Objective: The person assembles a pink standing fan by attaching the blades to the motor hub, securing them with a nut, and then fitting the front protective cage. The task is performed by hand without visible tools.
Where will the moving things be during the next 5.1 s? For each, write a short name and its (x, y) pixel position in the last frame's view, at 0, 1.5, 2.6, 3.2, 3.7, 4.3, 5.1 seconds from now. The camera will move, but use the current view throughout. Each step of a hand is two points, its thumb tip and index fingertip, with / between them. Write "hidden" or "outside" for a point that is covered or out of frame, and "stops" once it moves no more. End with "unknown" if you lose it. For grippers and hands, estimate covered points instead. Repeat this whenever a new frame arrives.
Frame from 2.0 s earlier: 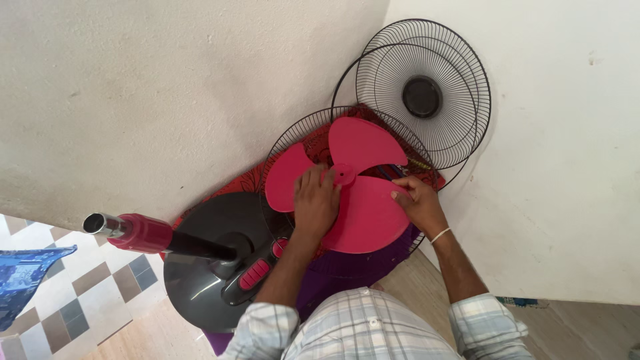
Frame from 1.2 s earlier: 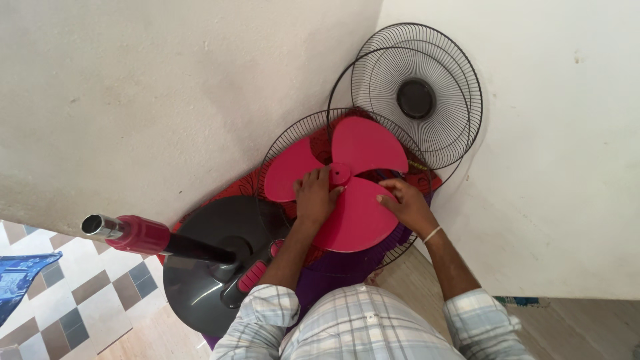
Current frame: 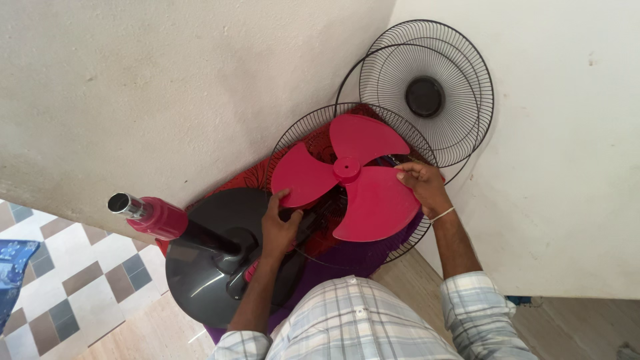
left hand: (299, 212)/(288, 190) (299, 212)/(295, 191) (327, 192)/(334, 164) (334, 201)/(334, 176) (327, 195)/(328, 173) (326, 207)/(327, 177) (351, 186)/(347, 161)
right hand: (398, 175)/(394, 170) (406, 172)/(403, 166) (400, 174)/(397, 167) (405, 169)/(401, 164) (401, 187)/(396, 181) (400, 198)/(395, 186) (408, 202)/(404, 192)

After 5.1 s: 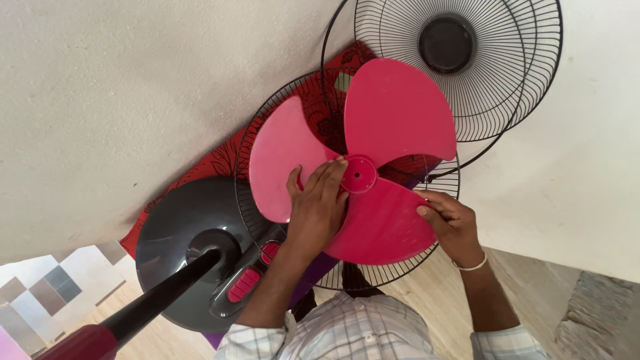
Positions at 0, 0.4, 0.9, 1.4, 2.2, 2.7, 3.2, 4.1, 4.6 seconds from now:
pink three-blade fan propeller: (357, 175) (350, 179) (351, 179) (351, 177) (348, 186) (348, 189) (356, 189) (355, 183) (354, 183)
left hand: (347, 194)/(342, 164) (340, 196)/(337, 170) (339, 196)/(336, 169) (340, 195)/(337, 169) (339, 203)/(336, 178) (337, 205)/(336, 181) (343, 207)/(340, 183) (343, 203)/(342, 173) (344, 203)/(353, 165)
right hand: (421, 209)/(417, 193) (413, 212)/(409, 196) (418, 210)/(413, 194) (419, 210)/(413, 193) (416, 216)/(409, 202) (417, 220)/(410, 206) (426, 221)/(420, 207) (425, 212)/(417, 198) (424, 211)/(416, 198)

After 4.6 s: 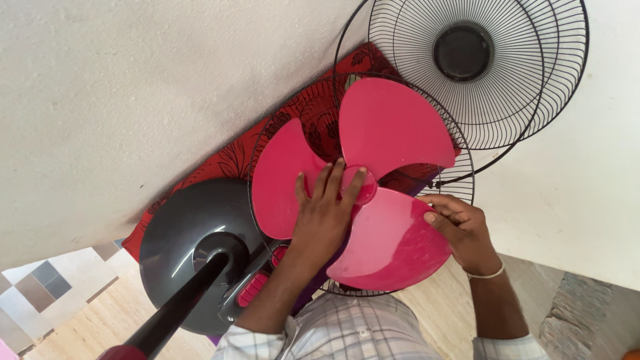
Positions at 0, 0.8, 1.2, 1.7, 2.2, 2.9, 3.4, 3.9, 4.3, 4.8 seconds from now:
pink three-blade fan propeller: (358, 185) (302, 157) (297, 183) (305, 174) (315, 167) (323, 166) (312, 166) (339, 176) (344, 182) (344, 181)
left hand: (348, 205)/(359, 167) (322, 196)/(304, 122) (315, 223)/(285, 144) (312, 214)/(311, 139) (321, 210)/(323, 141) (325, 211)/(327, 139) (293, 201)/(281, 136) (314, 194)/(353, 159) (316, 195)/(360, 171) (322, 198)/(357, 171)
right hand: (427, 215)/(419, 201) (435, 186)/(416, 168) (418, 206)/(399, 191) (416, 208)/(400, 195) (369, 203)/(356, 186) (364, 205)/(352, 181) (361, 202)/(352, 176) (359, 206)/(351, 179) (351, 208)/(357, 182) (355, 204)/(359, 179)

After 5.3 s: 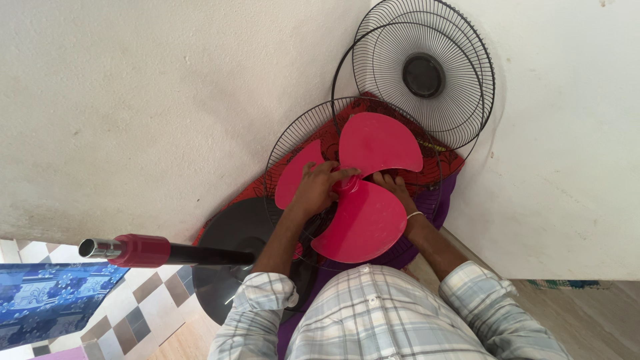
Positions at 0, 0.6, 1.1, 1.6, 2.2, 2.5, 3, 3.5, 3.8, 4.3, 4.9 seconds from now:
left hand: (335, 199)/(356, 170) (334, 193)/(354, 166) (332, 191)/(352, 165) (334, 189)/(353, 159) (332, 188)/(352, 162) (332, 191)/(352, 162) (331, 190)/(347, 160) (331, 191)/(350, 162) (331, 193)/(349, 164) (334, 193)/(348, 159) (328, 186)/(347, 155)
right hand: (371, 205)/(367, 189) (371, 208)/(368, 185) (372, 208)/(370, 186) (373, 215)/(367, 186) (372, 210)/(369, 184) (373, 214)/(363, 184) (378, 211)/(374, 199) (374, 216)/(368, 188) (374, 218)/(367, 194) (367, 216)/(358, 190) (374, 215)/(367, 193)

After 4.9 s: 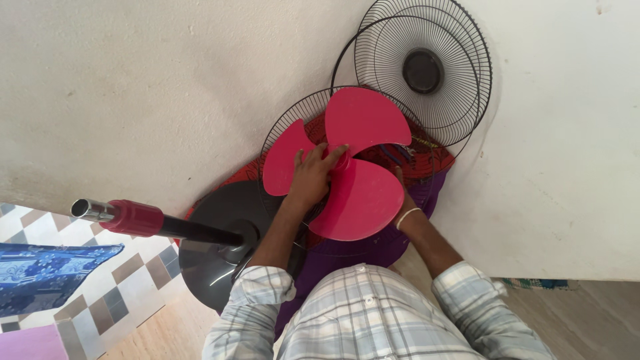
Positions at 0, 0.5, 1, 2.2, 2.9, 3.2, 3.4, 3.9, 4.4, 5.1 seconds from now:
left hand: (322, 174)/(344, 144) (320, 171)/(337, 139) (325, 177)/(334, 148) (342, 169)/(324, 142) (337, 181)/(334, 145) (335, 179)/(322, 147) (328, 179)/(330, 148) (336, 172)/(322, 144) (339, 153)/(316, 167) (340, 184)/(329, 142)
right hand: (364, 206)/(359, 185) (381, 175)/(375, 159) (384, 174)/(378, 162) (419, 161)/(452, 140) (409, 166)/(415, 149) (408, 164)/(423, 148) (411, 167)/(417, 149) stops

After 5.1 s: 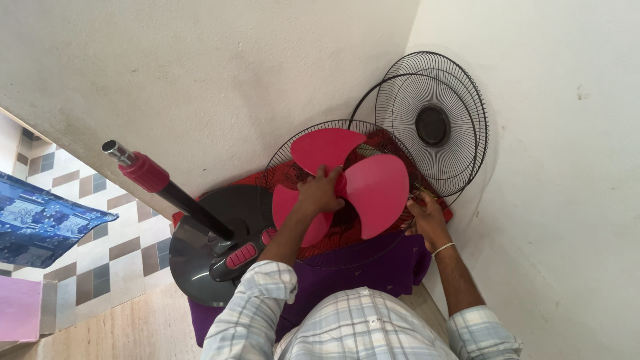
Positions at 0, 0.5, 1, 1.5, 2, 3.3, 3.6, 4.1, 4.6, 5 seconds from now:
pink three-blade fan propeller: (339, 186) (338, 185) (337, 186) (335, 186) (335, 187) (336, 184) (335, 184) (335, 185) (331, 168) (318, 152)
left hand: (339, 206)/(338, 167) (337, 200)/(342, 170) (344, 198)/(333, 174) (343, 196)/(333, 177) (349, 201)/(330, 174) (344, 194)/(333, 170) (344, 189)/(332, 169) (347, 188)/(330, 170) (344, 168)/(328, 151) (326, 151)/(316, 142)

